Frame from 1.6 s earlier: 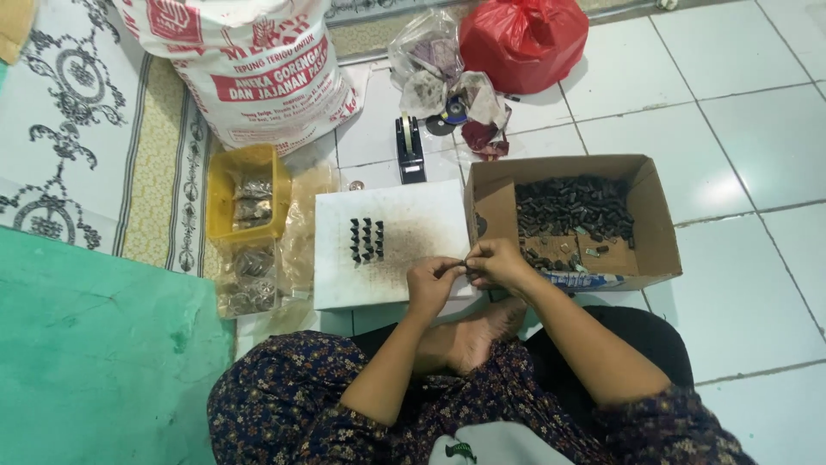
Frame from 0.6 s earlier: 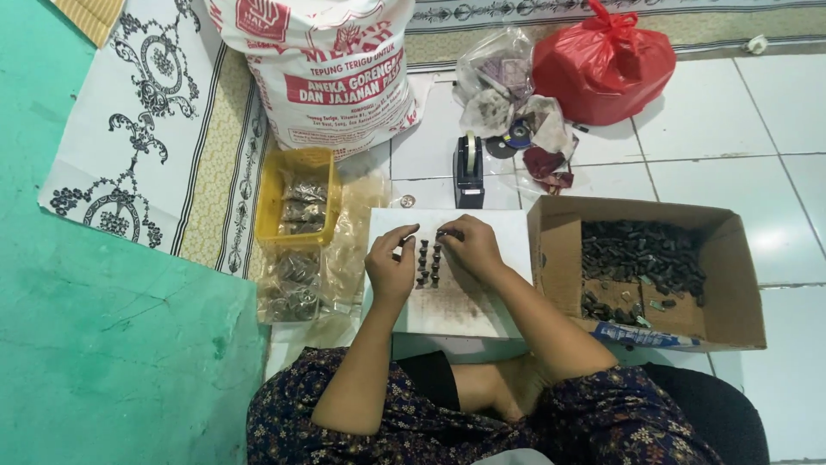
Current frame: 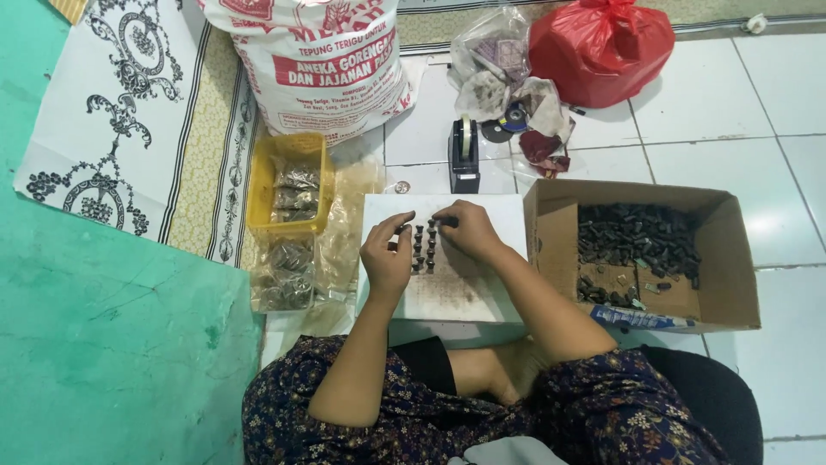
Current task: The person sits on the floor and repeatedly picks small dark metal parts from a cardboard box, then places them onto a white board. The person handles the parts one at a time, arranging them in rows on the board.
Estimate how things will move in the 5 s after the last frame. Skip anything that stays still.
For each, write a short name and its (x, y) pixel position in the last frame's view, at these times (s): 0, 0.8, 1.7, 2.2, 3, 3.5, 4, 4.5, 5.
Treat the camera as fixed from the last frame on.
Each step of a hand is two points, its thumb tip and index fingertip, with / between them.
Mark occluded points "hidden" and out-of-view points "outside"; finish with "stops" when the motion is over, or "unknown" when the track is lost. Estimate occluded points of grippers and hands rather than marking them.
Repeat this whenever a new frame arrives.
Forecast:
left hand: (406, 228)/(411, 214) (609, 276)/(623, 267) (591, 259)/(600, 233) (607, 246)/(600, 238) (595, 253)/(591, 247) (594, 252)/(592, 245) (597, 241)/(593, 233) (607, 239)/(604, 234) (599, 260)/(598, 253)
right hand: (441, 225)/(436, 215) (627, 268)/(627, 258) (602, 248)/(610, 248) (611, 243)/(605, 244) (608, 246)/(604, 247) (610, 244)/(605, 245) (637, 234)/(636, 231) (617, 232)/(618, 228) (599, 258)/(595, 256)

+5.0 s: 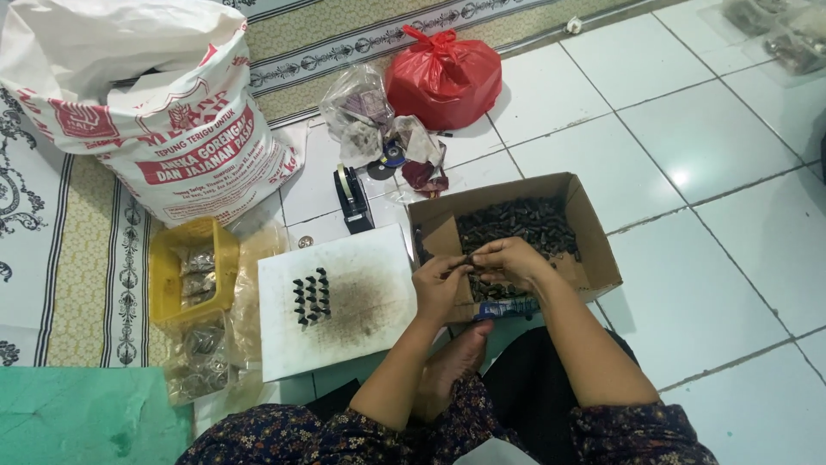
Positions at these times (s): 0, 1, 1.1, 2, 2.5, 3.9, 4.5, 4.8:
small dark metal part: (469, 261) (393, 270) (370, 283) (332, 307) stops
left hand: (468, 262)/(465, 257) (396, 275)/(387, 271) (375, 286)/(367, 281) (307, 321)/(301, 312) (380, 295)/(383, 282) (462, 256)/(465, 243) (473, 261)/(471, 256) (465, 265)/(461, 254)
right hand: (470, 261)/(472, 259) (400, 270)/(398, 267) (376, 287)/(379, 279) (333, 312)/(336, 302) (407, 262)/(398, 247) (475, 243)/(477, 237) (496, 231)/(495, 230) (491, 235)/(492, 233)

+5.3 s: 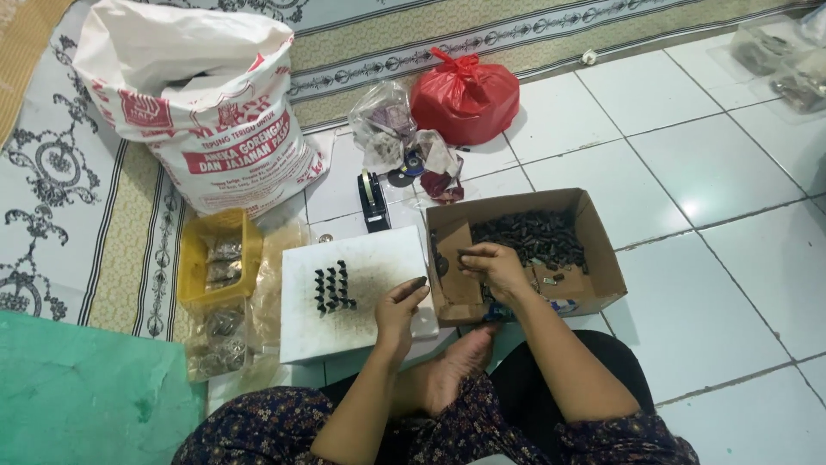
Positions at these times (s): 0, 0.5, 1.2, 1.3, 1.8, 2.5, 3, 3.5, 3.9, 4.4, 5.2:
small dark metal part: (421, 282) (424, 285) (433, 298) (434, 299) (435, 302) (435, 300) (414, 287) (362, 291) (353, 295) stops
left hand: (431, 287)/(420, 278) (424, 291)/(422, 285) (431, 301)/(431, 294) (432, 302)/(432, 294) (433, 305)/(433, 297) (433, 303)/(432, 297) (409, 289)/(412, 290) (341, 312)/(344, 295) (346, 311)/(348, 294) (371, 294)/(372, 275) (474, 267)/(478, 260)
right hand: (461, 260)/(463, 250) (426, 282)/(426, 269) (438, 301)/(435, 291) (438, 303)/(437, 292) (437, 304)/(438, 294) (434, 302)/(436, 298) (415, 286)/(415, 282) (366, 292)/(365, 286) (361, 295)/(359, 289) (412, 277)/(403, 267) (498, 266)/(493, 261)

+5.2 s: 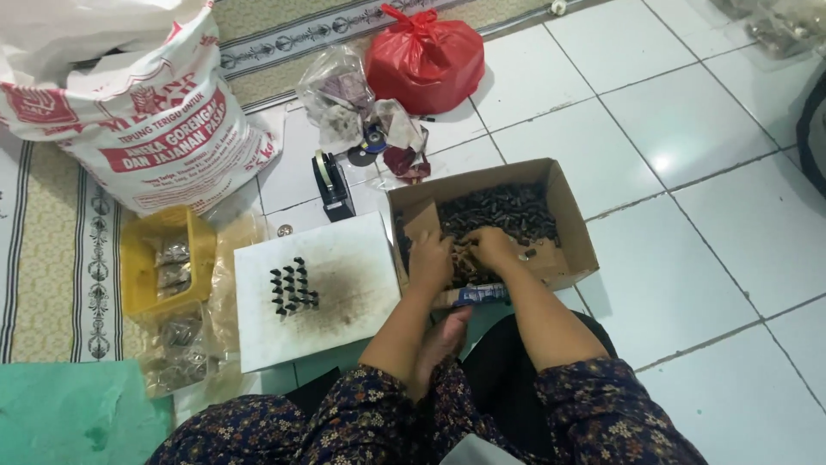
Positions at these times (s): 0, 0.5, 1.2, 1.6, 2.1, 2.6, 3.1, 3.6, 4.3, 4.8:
small dark metal part: hidden hidden hidden (453, 235) (453, 236) (404, 262) (381, 285) (379, 291) (391, 298) (393, 299)
left hand: (445, 250)/(449, 242) (437, 243)/(446, 231) (442, 245)/(449, 232) (449, 242)/(449, 234) (451, 238)/(448, 229) (411, 265)/(404, 257) (376, 283)/(379, 280) (378, 285)/(384, 284) (390, 292)/(394, 291) (391, 293)/(397, 293)
right hand: (471, 245)/(466, 240) (459, 252)/(454, 244) (456, 254)/(455, 241) (460, 231)/(461, 227) (461, 250)/(462, 249) (431, 238)/(434, 233) (387, 281)/(388, 273) (388, 285)/(386, 283) (398, 302)/(395, 293) (394, 307)/(394, 297)

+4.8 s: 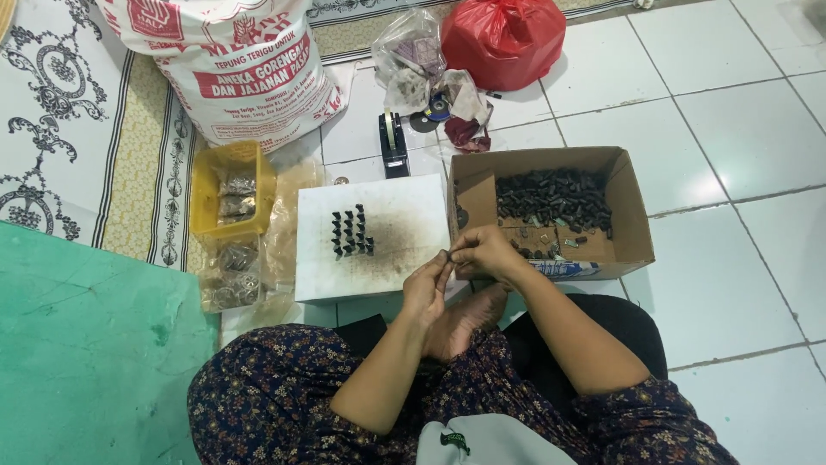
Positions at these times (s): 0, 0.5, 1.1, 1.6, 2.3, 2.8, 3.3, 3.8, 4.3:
small dark metal part: (447, 256) (407, 243) (372, 229) stops
left hand: (441, 253)/(446, 254) (402, 239)/(405, 243) (351, 238)/(347, 227) (350, 239)/(344, 226) (498, 227)/(502, 220) (502, 215)/(502, 219) (499, 216)/(501, 216) (505, 218)/(508, 214) (498, 212)/(494, 208)
right hand: (447, 263)/(448, 255) (407, 248)/(410, 236) (378, 226)/(377, 221) (376, 233)/(375, 226) (531, 200)/(530, 188) (509, 220)/(505, 217) (505, 213)/(502, 222) (512, 216)/(515, 218) (534, 198)/(533, 200)

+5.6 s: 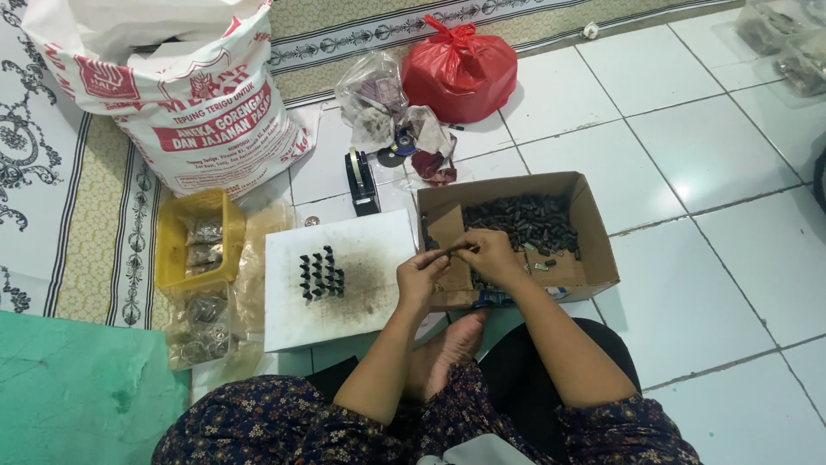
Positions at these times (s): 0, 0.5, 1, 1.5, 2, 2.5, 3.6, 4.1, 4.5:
small dark metal part: (448, 252) (451, 266) (449, 266) (411, 257) (353, 264) (346, 263) stops
left hand: (448, 258)/(444, 250) (449, 272)/(447, 264) (450, 272)/(446, 264) (409, 261)/(408, 255) (336, 267)/(342, 253) (334, 277)/(344, 257) (464, 254)/(466, 244) (484, 260)/(486, 252) (490, 246)/(492, 245)
right hand: (457, 250)/(452, 241) (455, 272)/(452, 257) (453, 272)/(451, 262) (417, 263)/(417, 252) (361, 265)/(357, 259) (356, 264)/(355, 259) (520, 241)/(520, 234) (511, 246)/(506, 243) (510, 244)/(507, 249)

